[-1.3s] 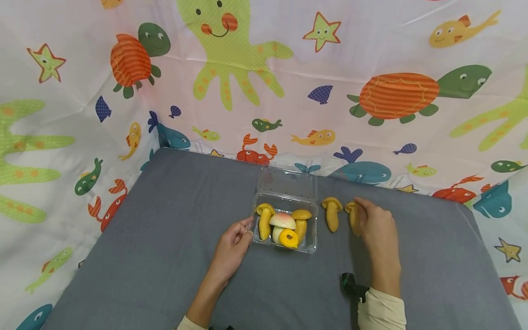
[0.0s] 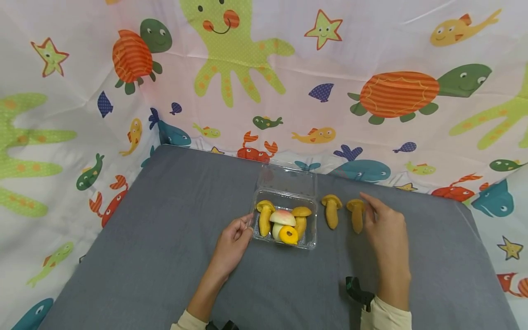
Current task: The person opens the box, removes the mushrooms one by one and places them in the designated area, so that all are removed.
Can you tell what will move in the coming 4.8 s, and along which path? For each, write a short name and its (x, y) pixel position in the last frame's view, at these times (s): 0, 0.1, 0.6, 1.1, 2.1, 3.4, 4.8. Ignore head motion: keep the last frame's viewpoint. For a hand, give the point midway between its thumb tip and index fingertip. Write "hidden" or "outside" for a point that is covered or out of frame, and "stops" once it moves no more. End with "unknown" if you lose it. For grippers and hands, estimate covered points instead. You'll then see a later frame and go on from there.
right hand: (364, 199) (363, 199) (356, 198) (342, 205) (316, 229) (299, 243) (295, 243)

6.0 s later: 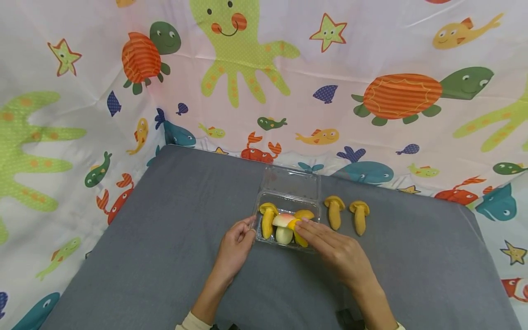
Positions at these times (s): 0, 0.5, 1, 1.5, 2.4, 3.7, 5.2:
small bright yellow chanterelle: (297, 232) (307, 229) (321, 223) (348, 217) (385, 214) (384, 221) (378, 225)
right hand: (305, 235) (314, 230) (329, 223) (356, 214) (392, 210) (391, 216) (386, 220)

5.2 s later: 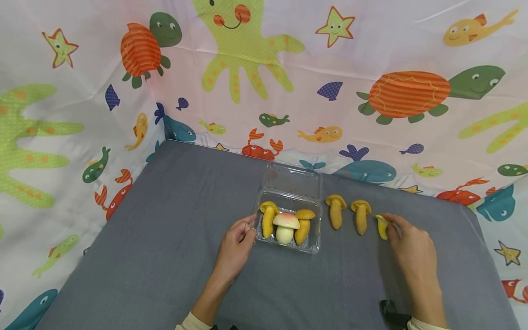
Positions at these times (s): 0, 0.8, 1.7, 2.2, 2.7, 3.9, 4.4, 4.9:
right hand: (388, 220) (387, 219) (372, 207) (366, 195) (341, 191) (292, 218) (287, 222) (287, 222)

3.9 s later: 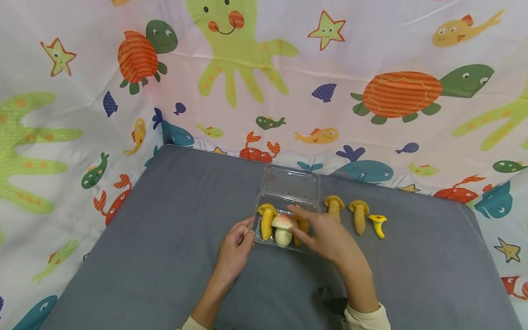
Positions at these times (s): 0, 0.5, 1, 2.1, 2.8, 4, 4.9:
white mushroom with pinkish cap: (284, 229) (283, 230) (283, 230) (286, 225) (303, 218) (332, 219) (340, 233)
right hand: (290, 219) (285, 223) (285, 223) (290, 216) (310, 210) (340, 213) (346, 226)

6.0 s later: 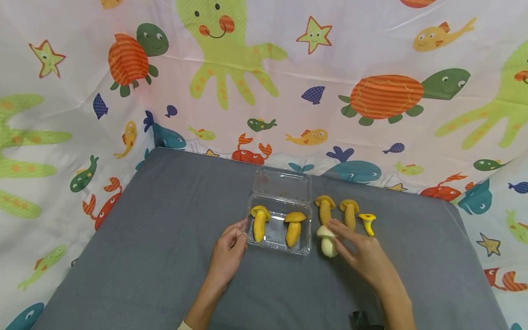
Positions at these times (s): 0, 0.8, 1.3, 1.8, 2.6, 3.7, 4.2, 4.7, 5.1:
right hand: (331, 233) (328, 238) (328, 240) (330, 242) (334, 235) (299, 211) (281, 210) (273, 211) (269, 211)

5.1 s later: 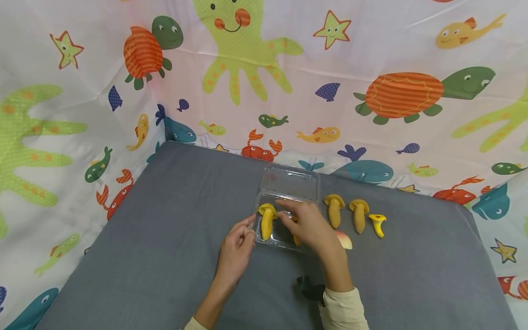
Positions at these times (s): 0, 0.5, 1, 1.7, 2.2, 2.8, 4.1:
yellow toy mushroom: (267, 221) (267, 221) (267, 221) (266, 221) (271, 219) (275, 219) (290, 214)
right hand: (278, 209) (274, 209) (272, 211) (271, 209) (275, 205) (279, 202) (294, 197)

